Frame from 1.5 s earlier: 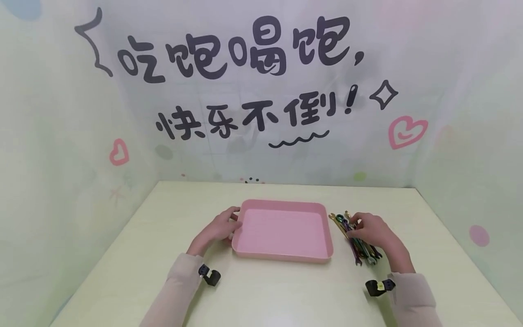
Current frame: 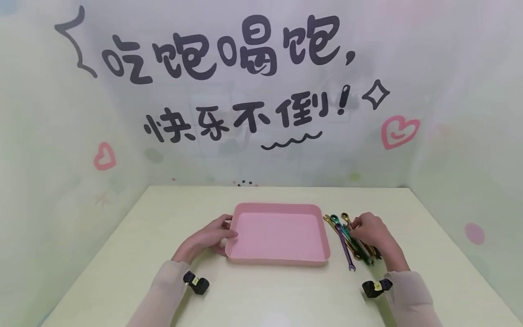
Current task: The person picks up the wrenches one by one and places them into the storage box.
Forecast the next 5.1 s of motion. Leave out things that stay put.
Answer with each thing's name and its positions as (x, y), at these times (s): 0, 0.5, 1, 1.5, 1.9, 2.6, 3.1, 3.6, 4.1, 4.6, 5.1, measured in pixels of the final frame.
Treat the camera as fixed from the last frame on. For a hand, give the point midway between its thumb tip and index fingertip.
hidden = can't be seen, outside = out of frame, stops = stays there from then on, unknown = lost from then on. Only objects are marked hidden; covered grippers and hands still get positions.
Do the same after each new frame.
silver open-ended wrench: hidden (352, 231) (335, 218) (315, 211) (312, 209) (307, 212) (307, 216) (307, 222) (304, 232) (306, 234) (305, 237)
right hand: (344, 231) (340, 218) (325, 206) (307, 203) (303, 205) (299, 207) (297, 211) (300, 217) (295, 225) (296, 228) (293, 231)

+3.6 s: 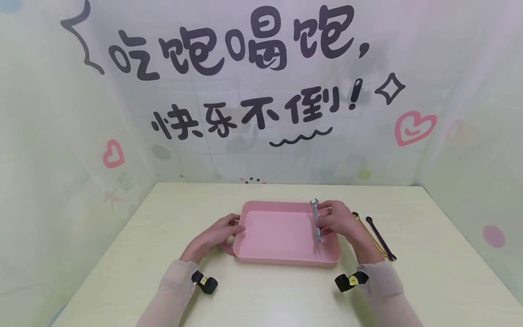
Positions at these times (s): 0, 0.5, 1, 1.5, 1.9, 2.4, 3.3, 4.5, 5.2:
silver open-ended wrench: (316, 221) (313, 231) (315, 233) stops
dark purple wrench: (381, 238) (381, 238) (381, 238) (381, 238) (381, 238) (381, 238) (381, 238) (380, 238) (377, 228)
right hand: (309, 216) (304, 224) (305, 227) (302, 230) (303, 225) (319, 210) (360, 224) (366, 231) (365, 218)

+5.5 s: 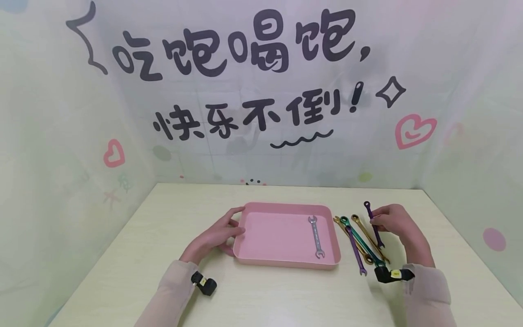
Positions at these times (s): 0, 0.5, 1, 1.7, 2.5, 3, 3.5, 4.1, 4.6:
dark purple wrench: (374, 225) (371, 222) (364, 219) (358, 217) (349, 218) (344, 217) (340, 217) (332, 219) (319, 224)
right hand: (365, 217) (361, 214) (354, 212) (347, 211) (340, 212) (334, 210) (330, 211) (321, 212) (308, 216)

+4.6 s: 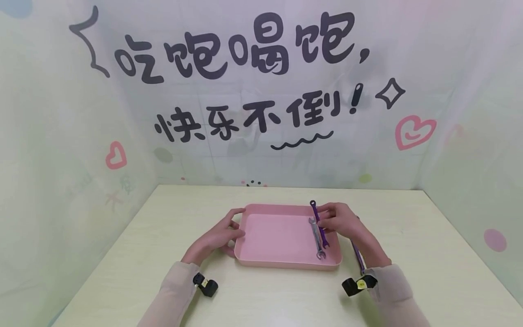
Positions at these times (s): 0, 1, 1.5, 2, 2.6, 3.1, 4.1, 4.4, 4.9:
dark purple wrench: (320, 224) (307, 236) stops
right hand: (309, 217) (296, 228) (297, 230) (298, 230) (301, 223) (326, 211) (355, 231) (361, 237) (361, 237)

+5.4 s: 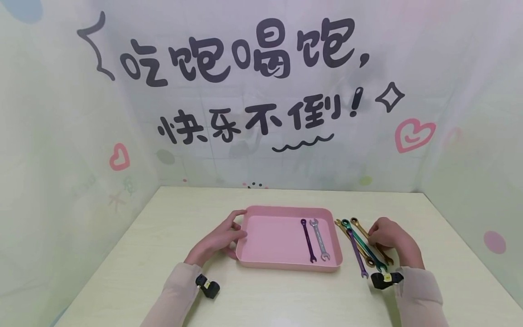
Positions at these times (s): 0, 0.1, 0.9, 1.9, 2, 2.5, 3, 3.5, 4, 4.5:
gold ratchet wrench: (372, 242) (372, 241) (371, 239) (365, 231) (364, 230) (360, 228) (358, 222) (354, 219) stops
right hand: (361, 238) (361, 238) (361, 236) (354, 228) (353, 227) (350, 226) (347, 218) (343, 218) stops

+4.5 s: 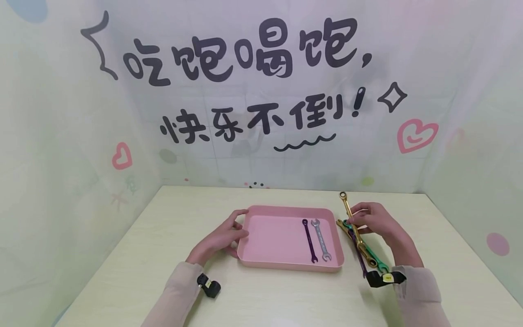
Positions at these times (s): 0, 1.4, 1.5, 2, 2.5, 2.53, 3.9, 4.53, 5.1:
gold ratchet wrench: (353, 219) (342, 221) (342, 221) (339, 221) (338, 221) (338, 221) (331, 223) stops
right hand: (342, 216) (332, 218) (331, 218) (327, 217) (326, 218) (326, 218) (321, 219) stops

